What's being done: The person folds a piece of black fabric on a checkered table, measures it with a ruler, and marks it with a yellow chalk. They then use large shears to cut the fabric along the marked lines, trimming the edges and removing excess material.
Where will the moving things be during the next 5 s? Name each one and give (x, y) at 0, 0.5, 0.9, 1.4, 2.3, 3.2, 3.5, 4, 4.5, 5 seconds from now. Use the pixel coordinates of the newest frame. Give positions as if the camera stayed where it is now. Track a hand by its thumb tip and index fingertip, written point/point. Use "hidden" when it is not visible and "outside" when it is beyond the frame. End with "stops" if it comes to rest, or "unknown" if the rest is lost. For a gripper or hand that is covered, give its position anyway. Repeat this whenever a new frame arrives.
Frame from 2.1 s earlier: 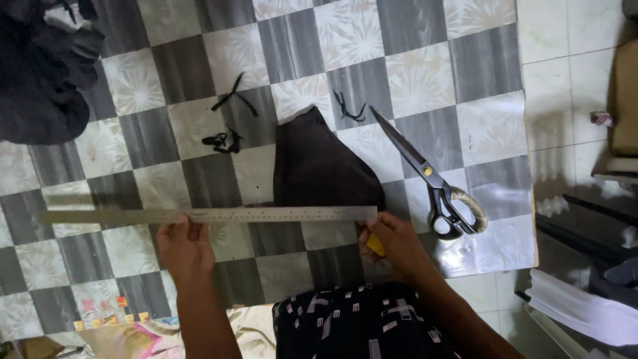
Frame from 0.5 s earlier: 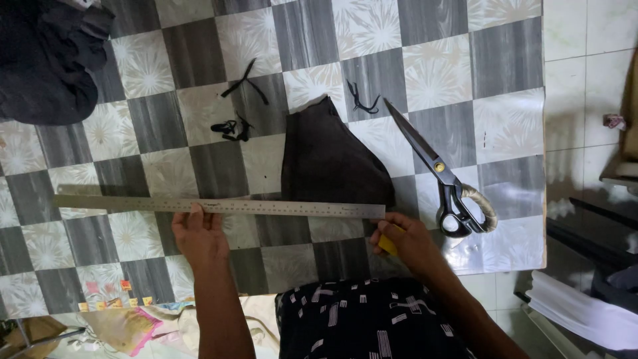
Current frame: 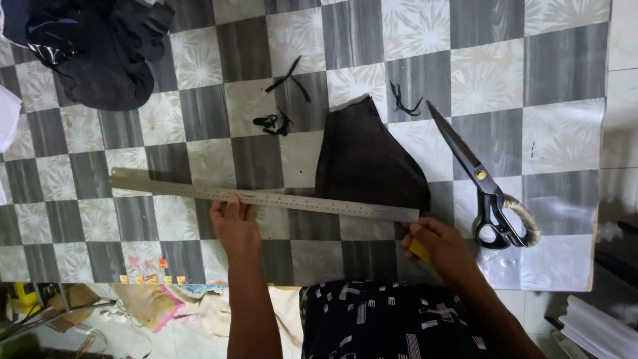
long steel ruler: (261, 198) (261, 197) (251, 198) (257, 198) (258, 198) (247, 200) (185, 184) (177, 163) stops
yellow tailor's chalk: (419, 249) (417, 244) (445, 232) (425, 211) (421, 206) (509, 157) stops
large black tailor's shears: (482, 177) (482, 177) (482, 177) (482, 177) (482, 177) (482, 177) (482, 177) (489, 192) (439, 262) (439, 266)
left hand: (233, 195)/(223, 197) (229, 195)/(221, 197) (230, 197)/(220, 199) (233, 197)/(220, 201) (395, 220)/(408, 203) (394, 220)/(402, 211) (335, 189)/(343, 182) (380, 161)/(383, 148) (396, 185)/(402, 155) (409, 170)/(408, 172)
right hand: (414, 225)/(407, 226) (411, 219)/(406, 219) (435, 243)/(443, 218) (419, 216)/(429, 217) (417, 209)/(433, 220) (504, 159)/(520, 169) (506, 208)/(511, 208) (487, 251)/(501, 229) (436, 318)/(447, 283) (421, 323)/(441, 291)

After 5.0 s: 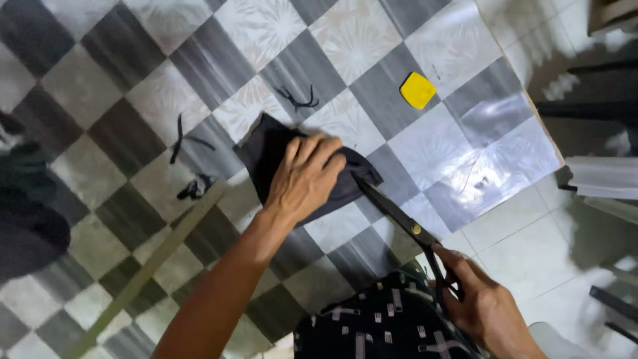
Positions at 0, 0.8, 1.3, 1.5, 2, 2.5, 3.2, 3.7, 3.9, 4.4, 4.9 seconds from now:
large black tailor's shears: (418, 230) (416, 231) (415, 243) (415, 244) (423, 248) (427, 242) (416, 152) (406, 139) stops
left hand: (336, 162)/(337, 164) (337, 172)/(339, 160) (347, 155)/(343, 153) (354, 149)/(349, 148) (347, 147)/(348, 140) (311, 218)/(308, 192) (262, 242)/(260, 233) (276, 241)/(270, 240) (274, 238)/(272, 236) (278, 235)/(274, 234) (279, 211)/(274, 194)
right hand: (435, 289)/(435, 249) (432, 294)/(432, 250) (435, 308)/(432, 260) (435, 310)/(432, 260) (438, 312)/(438, 268) (444, 308)/(441, 265) (434, 208)/(435, 183) (428, 190)/(423, 169) (402, 190)/(409, 181) (379, 191)/(389, 200) (336, 192)/(335, 169)

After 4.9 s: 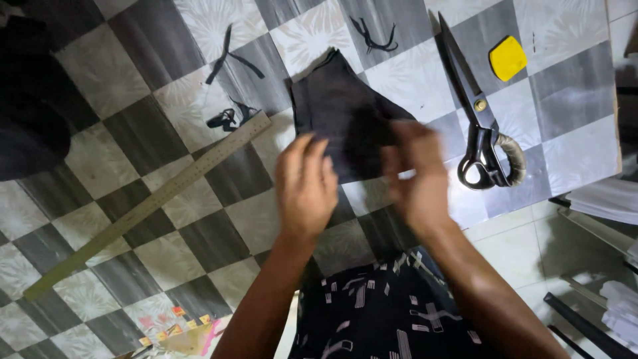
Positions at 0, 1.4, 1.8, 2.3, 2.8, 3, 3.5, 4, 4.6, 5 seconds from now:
left hand: (326, 159)/(325, 138) (352, 142)/(344, 112) (350, 142)/(343, 111) (347, 129)/(339, 108) (339, 91)/(339, 63) (343, 95)/(344, 69) (373, 121)/(391, 100) (386, 122)/(401, 109) (390, 125)/(398, 119) (389, 123)/(400, 121)
right hand: (388, 151)/(396, 125) (370, 111)/(382, 103) (373, 100)/(384, 99) (375, 113)/(393, 104) (402, 163)/(408, 143) (417, 159)/(425, 145) (414, 151)/(416, 147) (412, 150)/(416, 146) (400, 148)/(411, 142) (410, 147)/(415, 138)

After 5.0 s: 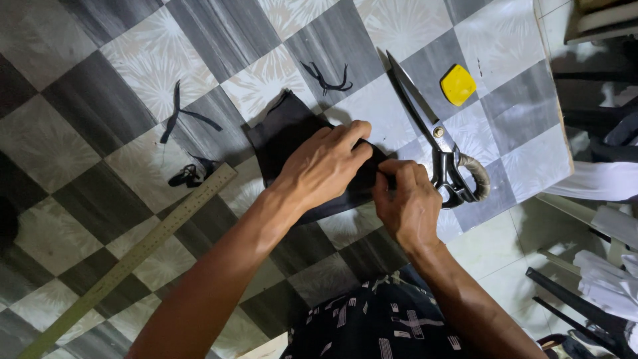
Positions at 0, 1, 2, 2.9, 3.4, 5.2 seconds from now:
folded black fabric piece: (314, 163) (316, 164) (315, 161) (316, 167) (303, 168) (342, 283)
left hand: (356, 156)/(365, 153) (352, 154)/(365, 150) (358, 198)/(372, 154) (324, 198)/(302, 160) (320, 202)/(299, 163) (271, 301)/(275, 301)
right hand: (379, 176)/(383, 168) (382, 175)/(386, 164) (384, 221)/(386, 186) (349, 206)/(368, 159) (301, 192)/(293, 151) (447, 226)/(417, 215)

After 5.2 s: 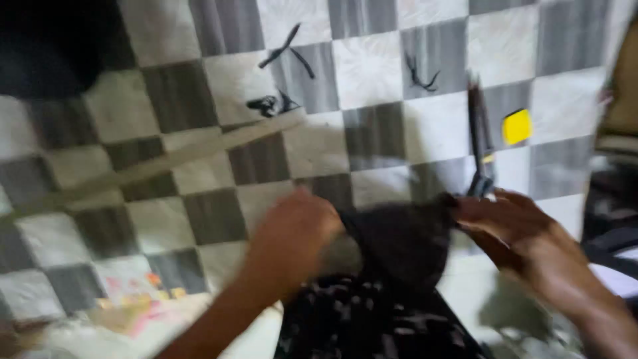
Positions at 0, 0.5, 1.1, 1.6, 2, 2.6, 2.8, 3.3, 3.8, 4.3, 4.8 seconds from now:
large black tailor's shears: (485, 161) (485, 161) (485, 161) (485, 161) (485, 161) (485, 161) (485, 161) (485, 161) (485, 161) (476, 176) (439, 256)
folded black fabric piece: (401, 239) (417, 249) (406, 252) (432, 217) (371, 177) (377, 174) (380, 180) (379, 173) stops
left hand: (328, 237)/(327, 240) (339, 268)/(347, 264) (348, 283)/(348, 275) (388, 244)/(387, 238) (328, 216)/(324, 213) (351, 213)/(356, 201) (367, 176)/(373, 158) (381, 172)/(379, 129) (397, 223)/(413, 190) (397, 226)/(412, 192) (391, 226)/(407, 192)
right hand: (472, 245)/(451, 228) (496, 270)/(486, 249) (483, 273)/(468, 251) (494, 159)/(491, 131) (403, 222)/(407, 198) (429, 209)/(443, 203) (400, 215)/(412, 198) (388, 225)/(410, 197) (452, 230)/(469, 217) (457, 223)/(470, 216) (432, 313)/(444, 283)

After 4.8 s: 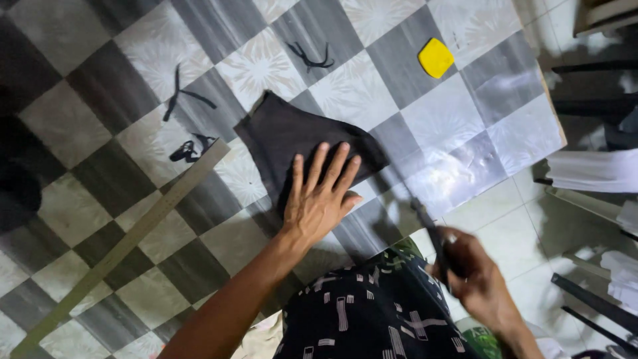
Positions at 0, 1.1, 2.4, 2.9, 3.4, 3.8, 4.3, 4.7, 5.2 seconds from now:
large black tailor's shears: (418, 207) (424, 239) (435, 244) (433, 245) (419, 228) (415, 241) (438, 244) (420, 236) (417, 230)
folded black fabric piece: (301, 154) (315, 149) (310, 147) (312, 148) (306, 148) stops
left hand: (363, 197)/(358, 156) (345, 159)/(344, 156) (362, 155)/(364, 135) (357, 130)/(354, 131) (348, 189)/(359, 172) (352, 187)/(354, 167) (357, 187)/(359, 172) stops
right hand: (442, 269)/(446, 231) (439, 296)/(436, 263) (464, 307)/(452, 271) (471, 308)/(455, 273) (434, 289)/(435, 242) (435, 297)/(430, 254) (466, 305)/(453, 262) (434, 288)/(432, 247) (433, 289)/(431, 245)

